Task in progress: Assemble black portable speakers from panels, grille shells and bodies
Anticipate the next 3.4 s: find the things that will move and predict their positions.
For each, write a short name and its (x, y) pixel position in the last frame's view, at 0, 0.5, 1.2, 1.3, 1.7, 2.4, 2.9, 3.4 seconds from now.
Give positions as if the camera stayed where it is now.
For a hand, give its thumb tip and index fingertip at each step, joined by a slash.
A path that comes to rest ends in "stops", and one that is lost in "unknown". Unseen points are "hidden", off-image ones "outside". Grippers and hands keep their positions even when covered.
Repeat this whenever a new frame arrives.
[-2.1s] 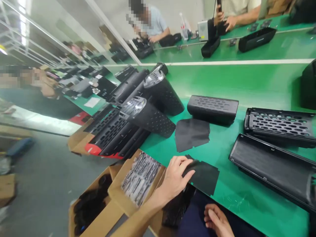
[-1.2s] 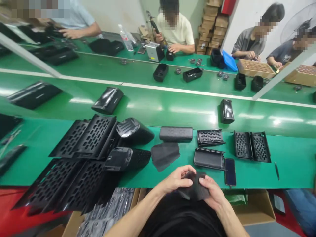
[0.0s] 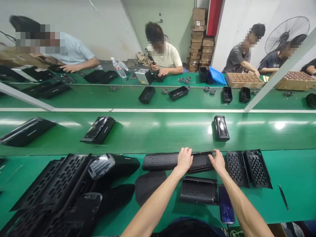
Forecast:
black mesh fabric sheet: (200, 161) (202, 158) (202, 172) (202, 173) (200, 175) (199, 176) (197, 181) (175, 186)
black perforated grille shell: (200, 166) (202, 162) (202, 173) (202, 174) (200, 176) (199, 176) (197, 181) (175, 186)
left hand: (191, 155)/(194, 153) (191, 152)/(193, 153) (190, 166)/(190, 157) (189, 167)/(189, 158) (185, 168)/(187, 160) (184, 167)/(186, 160) (179, 159)/(187, 166) (168, 170)/(178, 181)
right hand: (210, 155)/(212, 151) (211, 151)/(212, 151) (217, 166)/(218, 165) (217, 168)/(219, 165) (216, 172)/(218, 167) (215, 173)/(215, 167) (214, 173)/(214, 168) (211, 157)/(206, 152)

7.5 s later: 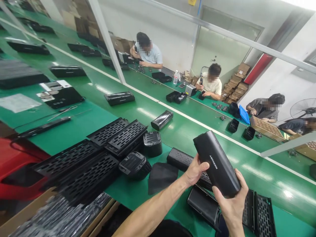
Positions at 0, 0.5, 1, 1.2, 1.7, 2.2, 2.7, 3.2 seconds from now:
black perforated grille shell: (199, 153) (197, 154) (217, 181) (214, 189) (211, 195) (208, 201) (203, 206) (205, 214)
black speaker body: (218, 163) (220, 172) (223, 173) (217, 177) (215, 187) (213, 189) (203, 206) (205, 214)
left hand: (206, 164)/(209, 151) (205, 166)/(212, 139) (199, 164)/(208, 162) (199, 172)/(201, 156) (199, 184)/(200, 160) (198, 179)/(199, 164) (193, 184)/(192, 180) (193, 197)/(194, 181)
right hand: (217, 187)/(241, 173) (227, 195)/(238, 177) (220, 191)/(232, 170) (215, 196)/(227, 170) (227, 207)/(236, 184) (228, 201)/(228, 189) (223, 209)/(221, 202) (226, 223)/(223, 216)

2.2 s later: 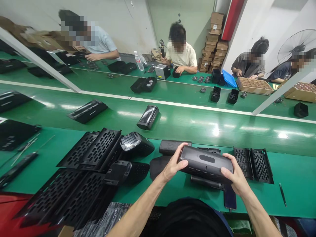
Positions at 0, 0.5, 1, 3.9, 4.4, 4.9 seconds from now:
black perforated grille shell: (203, 174) (203, 178) (206, 184) hidden hidden hidden
black speaker body: (206, 163) (203, 178) (206, 184) hidden hidden hidden
black tweezers: (283, 194) (283, 194) (283, 194) (249, 195) (248, 193) (247, 192)
left hand: (187, 161)/(188, 146) (186, 165)/(187, 161) (189, 176)/(190, 161) unknown
right hand: (222, 167)/(222, 156) (220, 174)/(219, 168) (224, 184)/(223, 177) (250, 200)/(251, 202) unknown

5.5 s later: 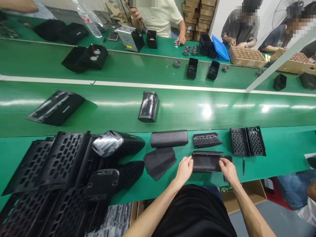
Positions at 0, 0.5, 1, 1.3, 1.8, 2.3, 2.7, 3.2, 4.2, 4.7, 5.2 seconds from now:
mesh-lined black grille shell: (206, 163) (204, 160) (187, 155) (162, 150) (144, 158) (150, 147) (180, 150) (183, 161) (172, 136) (170, 148) (202, 163)
black speaker body: (148, 107) (148, 107) (148, 107) (148, 107) (165, 107) (191, 108) (200, 144) (192, 158) (194, 144) (204, 159) (213, 148)
left hand: (191, 160)/(194, 156) (188, 157)/(191, 157) (162, 163)/(177, 149) (148, 164)/(168, 144) (117, 166)/(155, 144) (127, 150)/(164, 138) (169, 150)/(187, 140) (180, 158)/(194, 140) (182, 145)/(190, 135) (175, 160)/(179, 123) (184, 150)/(195, 142)
right hand: (221, 161)/(219, 159) (219, 158)/(217, 160) (205, 155)/(205, 157) (190, 151)/(190, 152) unknown

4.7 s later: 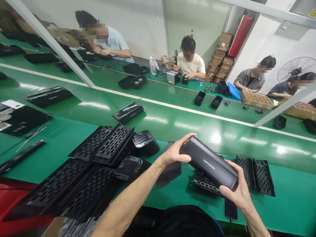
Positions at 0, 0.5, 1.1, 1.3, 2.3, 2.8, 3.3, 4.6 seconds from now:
mesh-lined black grille shell: (186, 151) (209, 175) hidden hidden (213, 159) (223, 129) (231, 132) (231, 132)
black speaker body: (210, 163) (219, 162) (213, 162) (214, 163) (212, 158) (222, 129) (230, 132) (230, 132)
black mesh fabric sheet: (169, 173) (169, 173) (169, 173) (169, 173) (169, 173) (169, 173) (166, 169) (208, 185)
left hand: (189, 159)/(196, 134) (194, 158)/(203, 156) (193, 168)/(190, 147) (194, 167)/(191, 147) (193, 154)/(192, 155) (174, 160)/(173, 165) (171, 177)/(171, 181) (197, 177)/(194, 175)

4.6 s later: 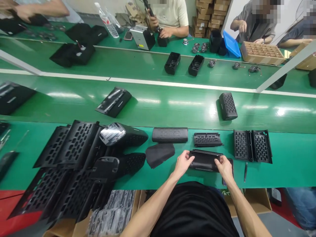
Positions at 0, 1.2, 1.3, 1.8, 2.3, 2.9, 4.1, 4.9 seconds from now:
black perforated grille shell: (204, 160) (187, 164) (185, 165) (173, 170) (156, 175) (103, 220) (163, 169) (178, 162)
black mesh fabric sheet: (204, 163) (187, 167) (185, 168) (173, 172) (155, 176) (108, 217) (162, 170) hidden
black speaker body: (117, 167) (117, 167) (117, 167) (117, 167) (117, 167) (117, 167) (219, 172) (186, 163)
left hand: (193, 157)/(190, 155) (170, 163)/(173, 160) (166, 165)/(170, 161) (150, 176)/(157, 168) (129, 189)/(139, 177) outside/(95, 213) (143, 157)/(174, 155) (168, 143)/(196, 139)
right hand: (216, 159)/(218, 160) (202, 157)/(204, 155) (201, 157)/(203, 155) (191, 159)/(194, 156) (176, 158)/(179, 156) (136, 170)/(146, 143) (231, 162)/(220, 163) (188, 150)/(199, 122)

